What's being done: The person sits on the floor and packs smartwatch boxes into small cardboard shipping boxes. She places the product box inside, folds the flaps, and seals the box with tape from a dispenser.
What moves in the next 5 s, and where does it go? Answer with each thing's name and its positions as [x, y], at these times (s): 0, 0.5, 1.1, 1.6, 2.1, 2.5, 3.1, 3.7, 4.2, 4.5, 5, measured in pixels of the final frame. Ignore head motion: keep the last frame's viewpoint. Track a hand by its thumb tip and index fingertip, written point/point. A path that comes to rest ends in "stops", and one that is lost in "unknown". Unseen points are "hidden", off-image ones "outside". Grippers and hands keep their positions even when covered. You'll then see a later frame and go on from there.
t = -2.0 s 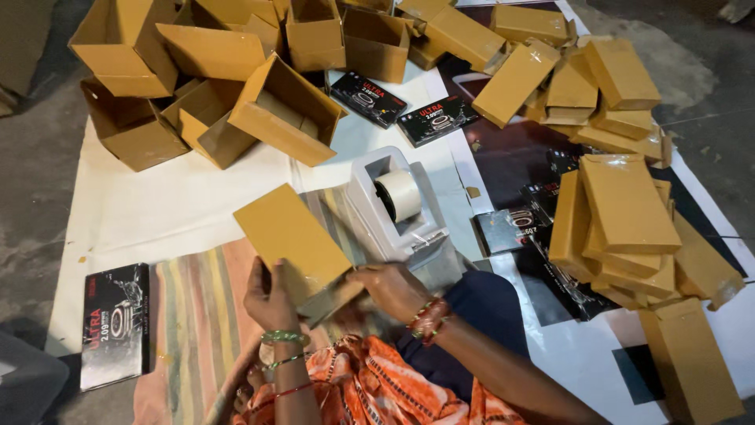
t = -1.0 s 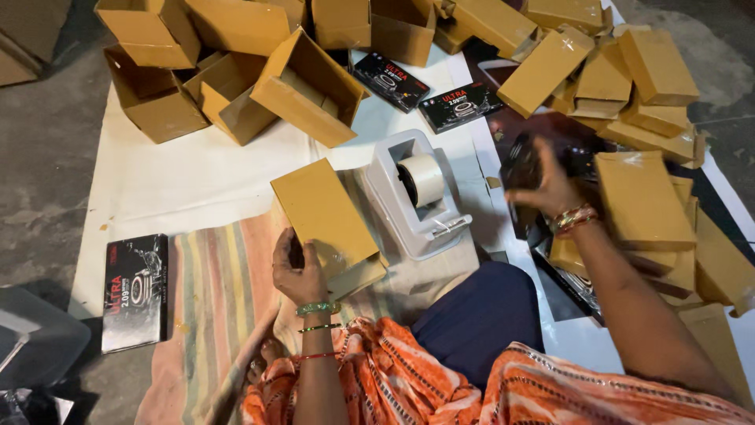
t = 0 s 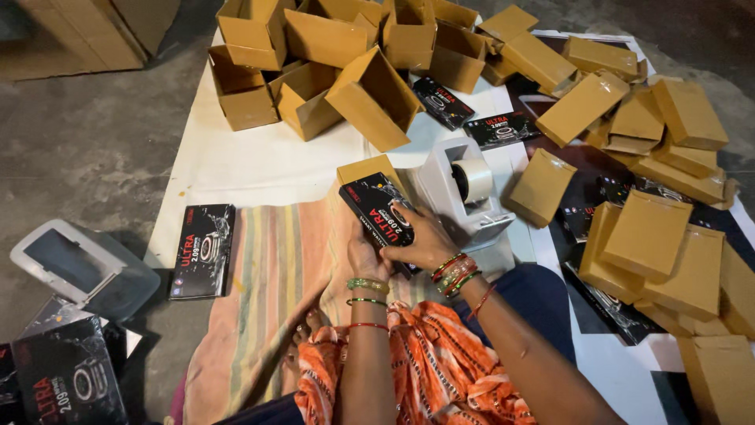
black ULTRA smartwatch box lid: [381, 215] [380, 212] [390, 202] [409, 199] [429, 207] stops
white smartwatch box tray: hidden [377, 230] [374, 225] [360, 218] [383, 204] [371, 197] [383, 179] [441, 165] [366, 215] [376, 213] [370, 212]
smartwatch body: hidden hidden [356, 191] [324, 190] [354, 177] [358, 181] [364, 188] [338, 189] [260, 200] [291, 211] [313, 213]
orange watch strap: hidden hidden hidden [381, 214] [403, 207] [368, 222] [368, 233] [350, 238] [285, 248] [308, 250] [321, 252]
white folded paper leaflet: hidden hidden [388, 234] [366, 227] [367, 222] [376, 225] [390, 228] [370, 231] [306, 235] [327, 243] [341, 245]
white charging cable: hidden hidden hidden hidden [379, 219] [389, 224] [404, 231] [409, 218] stops
left hand: [353, 216]/[371, 204] [364, 214]/[367, 205] [356, 212]/[358, 203] [338, 217]/[324, 206] [355, 196]/[346, 183] [348, 194]/[367, 173] [338, 198]/[365, 179] [312, 208]/[328, 178] [233, 229]/[247, 191] [263, 232]/[283, 201] [282, 231]/[305, 204]
right hand: [385, 255]/[397, 204] [386, 238]/[392, 200] [395, 223]/[402, 190] [414, 222]/[422, 198] [416, 216]/[411, 212] [376, 245]/[386, 201] [422, 222]/[405, 185] [469, 201]/[474, 171] [397, 240]/[395, 221] [403, 244]/[404, 223] [409, 226]/[429, 219]

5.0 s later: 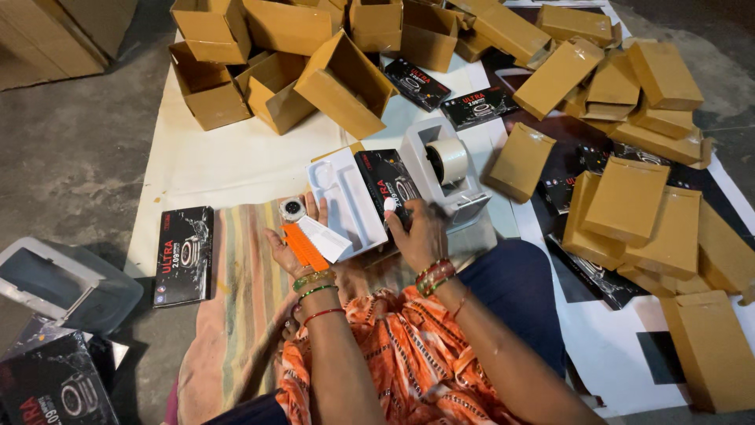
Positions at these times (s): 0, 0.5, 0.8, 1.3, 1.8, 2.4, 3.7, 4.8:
black ULTRA smartwatch box lid: [390, 187] [371, 168] [358, 162] stops
white smartwatch box tray: [347, 201] [347, 201] [347, 201] [347, 201] [347, 201] [359, 195] [330, 194] [330, 194]
smartwatch body: [293, 209] [298, 206] [299, 203] [286, 211] [270, 220] [301, 212] [301, 191] [300, 194]
orange watch strap: [304, 247] [309, 246] [309, 242] [301, 248] [289, 252] [311, 249] [314, 240] [360, 205]
white folded paper leaflet: [324, 238] [329, 237] [330, 236] [322, 241] [310, 243] [334, 243] [334, 234] [329, 234]
white charging cable: [390, 207] [398, 187] [396, 229] [351, 204] [325, 214] [375, 189] [323, 203] [323, 203]
left hand: [263, 229]/[284, 200] [266, 225]/[293, 196] [264, 222]/[294, 197] [253, 231]/[278, 203] [239, 239]/[265, 215] [268, 229]/[294, 205] [273, 210]/[290, 179] [267, 208]/[287, 182]
right hand: [388, 214]/[408, 205] [399, 179]/[401, 177] [390, 214]/[394, 219] [351, 189]/[350, 189] [326, 211]/[326, 203] [372, 178]/[372, 172] [339, 238]/[351, 228] [376, 218]/[373, 208]

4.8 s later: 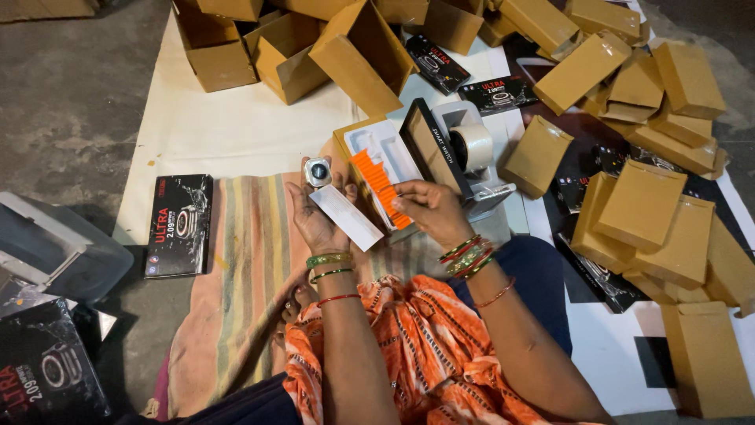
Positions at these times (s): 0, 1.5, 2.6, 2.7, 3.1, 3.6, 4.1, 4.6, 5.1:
smartwatch body: [319, 172] [317, 171] [351, 164] [353, 169] [392, 108] [357, 140] [341, 155] [337, 155] [342, 151]
orange watch strap: [381, 189] [398, 163] hidden hidden [363, 171] stops
white folded paper leaflet: [347, 217] [345, 218] [358, 223] [358, 225] [320, 224] [328, 226] [341, 232] [343, 224] [348, 207]
left hand: [284, 184]/[306, 158] [280, 186]/[305, 158] [307, 173]/[342, 154] [317, 174]/[346, 149] [286, 198]/[285, 177] [293, 198]/[296, 181] [316, 192]/[316, 176] [316, 191]/[313, 175] [314, 183]/[306, 155]
right hand: [398, 204]/[393, 192] [406, 182]/[412, 176] [350, 177]/[351, 153] [351, 178]/[358, 155] [392, 114]/[395, 102] [352, 144]/[357, 118] [343, 146]/[328, 140] [345, 157]/[337, 147] [353, 196]/[355, 182]

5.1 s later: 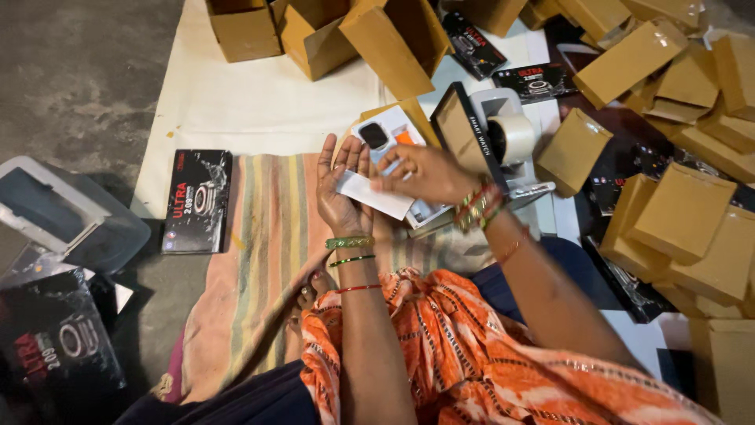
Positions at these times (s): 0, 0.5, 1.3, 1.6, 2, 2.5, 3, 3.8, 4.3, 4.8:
black ULTRA smartwatch box lid: [468, 139] [468, 139] [484, 133] [584, 105] [542, 161] [417, 187] [407, 168] [412, 179] [408, 177] [401, 183]
white smartwatch box tray: [403, 159] [403, 159] [386, 177] [378, 178] [391, 180] [371, 194] [382, 193] [381, 185] hidden hidden
smartwatch body: [373, 135] [366, 135] [357, 134] [345, 139] [359, 143] hidden hidden hidden hidden hidden
orange watch strap: [406, 139] [406, 139] [416, 180] [412, 182] [435, 187] hidden hidden hidden hidden hidden
white folded paper leaflet: [374, 195] [399, 161] [377, 172] [372, 175] [380, 178] hidden hidden hidden hidden hidden
left hand: [340, 166]/[332, 136] [317, 162]/[332, 142] [358, 173]/[352, 167] [351, 179]/[348, 173] [356, 184]/[359, 180] [358, 184]/[355, 172] [354, 169]/[366, 185] [363, 170]/[369, 175] [358, 165]/[364, 162] [363, 165]/[344, 161]
right hand: [381, 184]/[383, 168] [422, 185]/[420, 174] [520, 156]/[524, 154] [578, 166]/[574, 175] [546, 210]/[544, 202] [406, 240]/[438, 198] [402, 217]/[422, 159] [414, 233]/[429, 183] [409, 237]/[411, 184] [417, 242]/[407, 192]

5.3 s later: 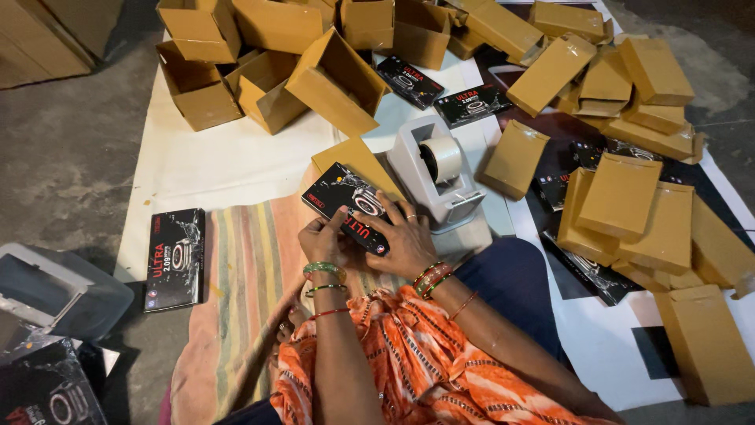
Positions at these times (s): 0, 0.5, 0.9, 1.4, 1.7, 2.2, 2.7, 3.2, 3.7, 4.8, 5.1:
small brown cardboard shipping box: [356, 163] [356, 163] [356, 163] [372, 188] [375, 179] [375, 193] [358, 199] [354, 204] [360, 208] [374, 195] [367, 189]
black ULTRA smartwatch box lid: [350, 207] [341, 197] [415, 162] [478, 172] [486, 173] [525, 126] [452, 128] [484, 97] [435, 135] [380, 137] [367, 154]
left hand: [341, 208]/[336, 223] [316, 197]/[314, 211] [360, 197]/[351, 195] [383, 233]/[358, 194] [378, 208]/[372, 221] [355, 189]/[346, 210] [382, 196]/[342, 124] [348, 169]/[329, 162] [366, 185]/[327, 140] [361, 160]/[336, 129] [349, 162]/[331, 137]
right hand: [372, 258]/[357, 216] [394, 227]/[406, 205] [449, 191]/[455, 172] [509, 199]/[520, 175] [525, 193]/[531, 171] [601, 138]/[612, 111] [497, 136]/[508, 99] [555, 118]/[578, 84] [481, 158]/[511, 111] [385, 152]/[386, 112] [391, 163]/[386, 139]

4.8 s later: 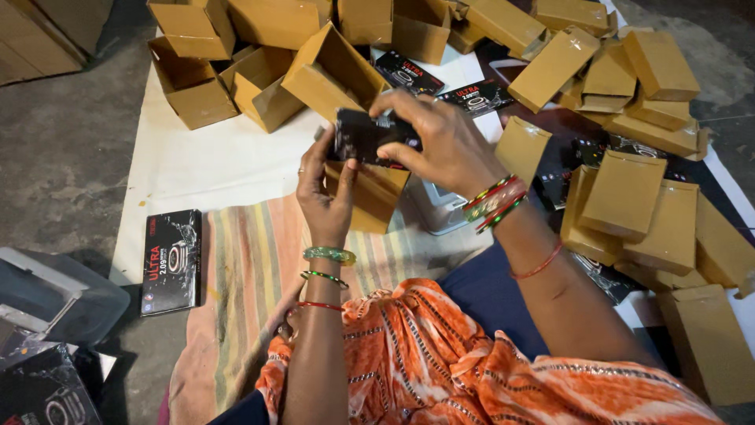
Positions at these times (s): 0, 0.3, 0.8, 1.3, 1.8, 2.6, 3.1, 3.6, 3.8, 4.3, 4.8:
black ULTRA smartwatch box lid: [372, 137] [359, 154] [357, 160] [356, 162] [354, 160] hidden hidden hidden hidden hidden hidden
left hand: [353, 160]/[327, 127] [341, 162]/[321, 135] [334, 167]/[305, 154] [331, 167]/[305, 156] [329, 168]/[321, 157] [324, 180]/[334, 153] [352, 174]/[340, 158] [358, 168]/[349, 153] stops
right hand: [377, 152]/[377, 110] [384, 163]/[377, 138] [402, 148]/[404, 117] [386, 152]/[375, 141] [379, 151]/[370, 133] [364, 183]/[364, 154] [366, 174]/[368, 159] [405, 178]/[409, 149] [449, 176]/[471, 168] [462, 179]/[462, 185] [476, 201]/[477, 199]

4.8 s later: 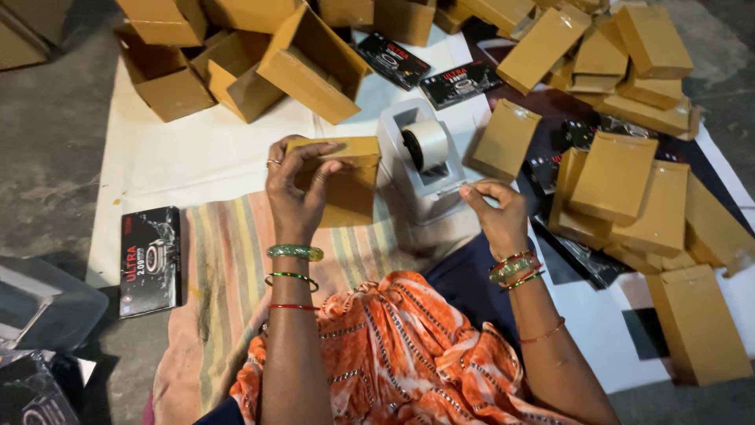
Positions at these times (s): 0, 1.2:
left hand: [340, 164]/[330, 149] [319, 163]/[326, 139]

